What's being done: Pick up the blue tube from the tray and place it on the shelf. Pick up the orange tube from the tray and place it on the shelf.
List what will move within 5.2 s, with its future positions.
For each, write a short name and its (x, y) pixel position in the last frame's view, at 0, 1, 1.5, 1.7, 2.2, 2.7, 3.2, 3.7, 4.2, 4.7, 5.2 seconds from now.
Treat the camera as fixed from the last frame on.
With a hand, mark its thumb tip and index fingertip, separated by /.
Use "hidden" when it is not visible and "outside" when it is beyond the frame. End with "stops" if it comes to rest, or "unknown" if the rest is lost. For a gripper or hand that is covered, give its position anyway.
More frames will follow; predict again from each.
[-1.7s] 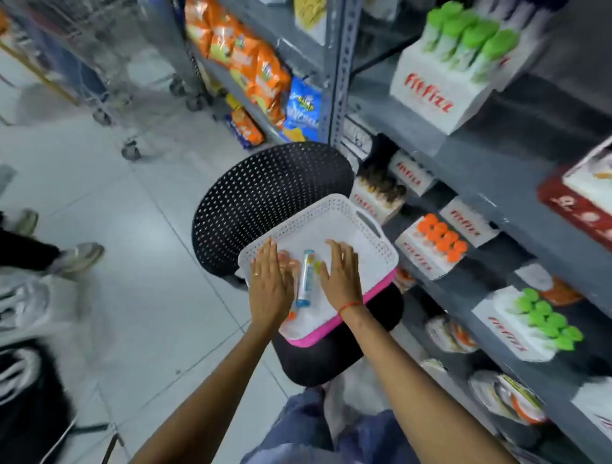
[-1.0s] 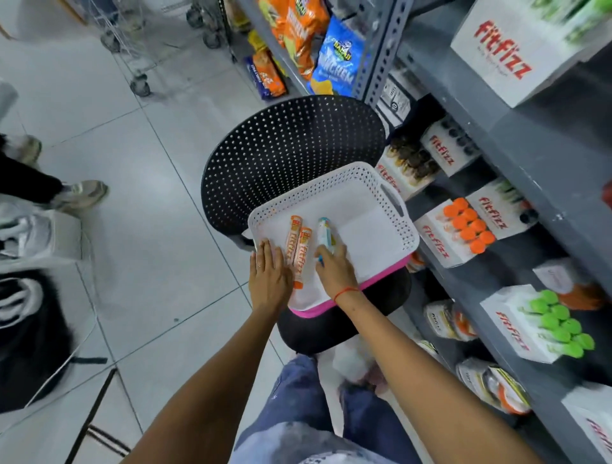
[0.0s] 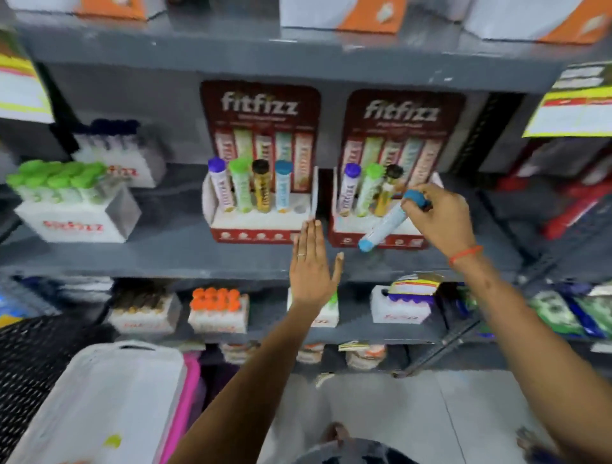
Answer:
blue-capped tube: (392, 221) (414, 187) stops
orange-capped tube: outside outside outside outside outside outside outside outside (105, 455) (229, 269) (307, 182)
left hand: (339, 254)/(315, 225) (353, 255)/(326, 237) (354, 255)/(327, 237) (354, 255)/(328, 237) (355, 255)/(327, 238) (352, 253)/(327, 237) (164, 393)/(146, 382) outside outside (195, 318)/(176, 301) (251, 253)/(217, 240)
right hand: (408, 198)/(409, 194) (416, 173)/(415, 164) (419, 179)/(405, 162) (415, 178)/(410, 165) (420, 179)/(409, 162) (405, 173)/(418, 144) (158, 355)/(153, 338) outside outside/(88, 463) (221, 264)/(238, 263) (305, 168)/(316, 172)

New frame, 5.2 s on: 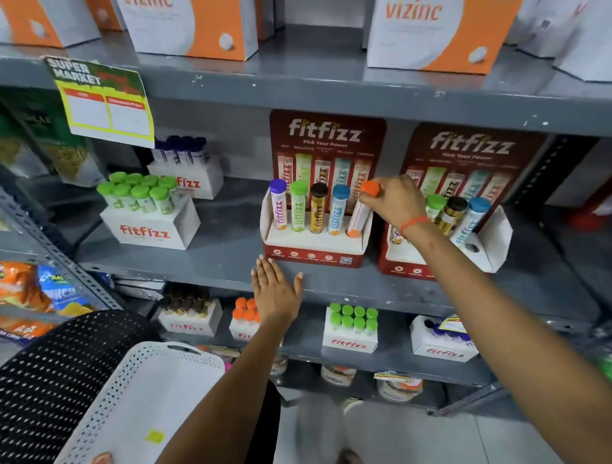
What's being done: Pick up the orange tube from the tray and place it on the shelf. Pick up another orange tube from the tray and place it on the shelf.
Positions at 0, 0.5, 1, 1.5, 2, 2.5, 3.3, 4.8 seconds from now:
orange-capped tube: (102, 459) (102, 459) (102, 459) (102, 459) (102, 459) (102, 459) outside (501, 222)
left hand: (299, 274)/(267, 258) (301, 274)/(269, 257) (301, 274)/(269, 256) (301, 274)/(269, 257) (301, 273)/(269, 256) (189, 366)/(165, 348) outside (398, 287)/(369, 269)
right hand: (363, 196)/(373, 199) (349, 183)/(361, 186) (359, 199)/(355, 196) (358, 199)/(361, 185) (362, 199)/(353, 178) (207, 315)/(209, 285) outside (501, 201)/(516, 198)

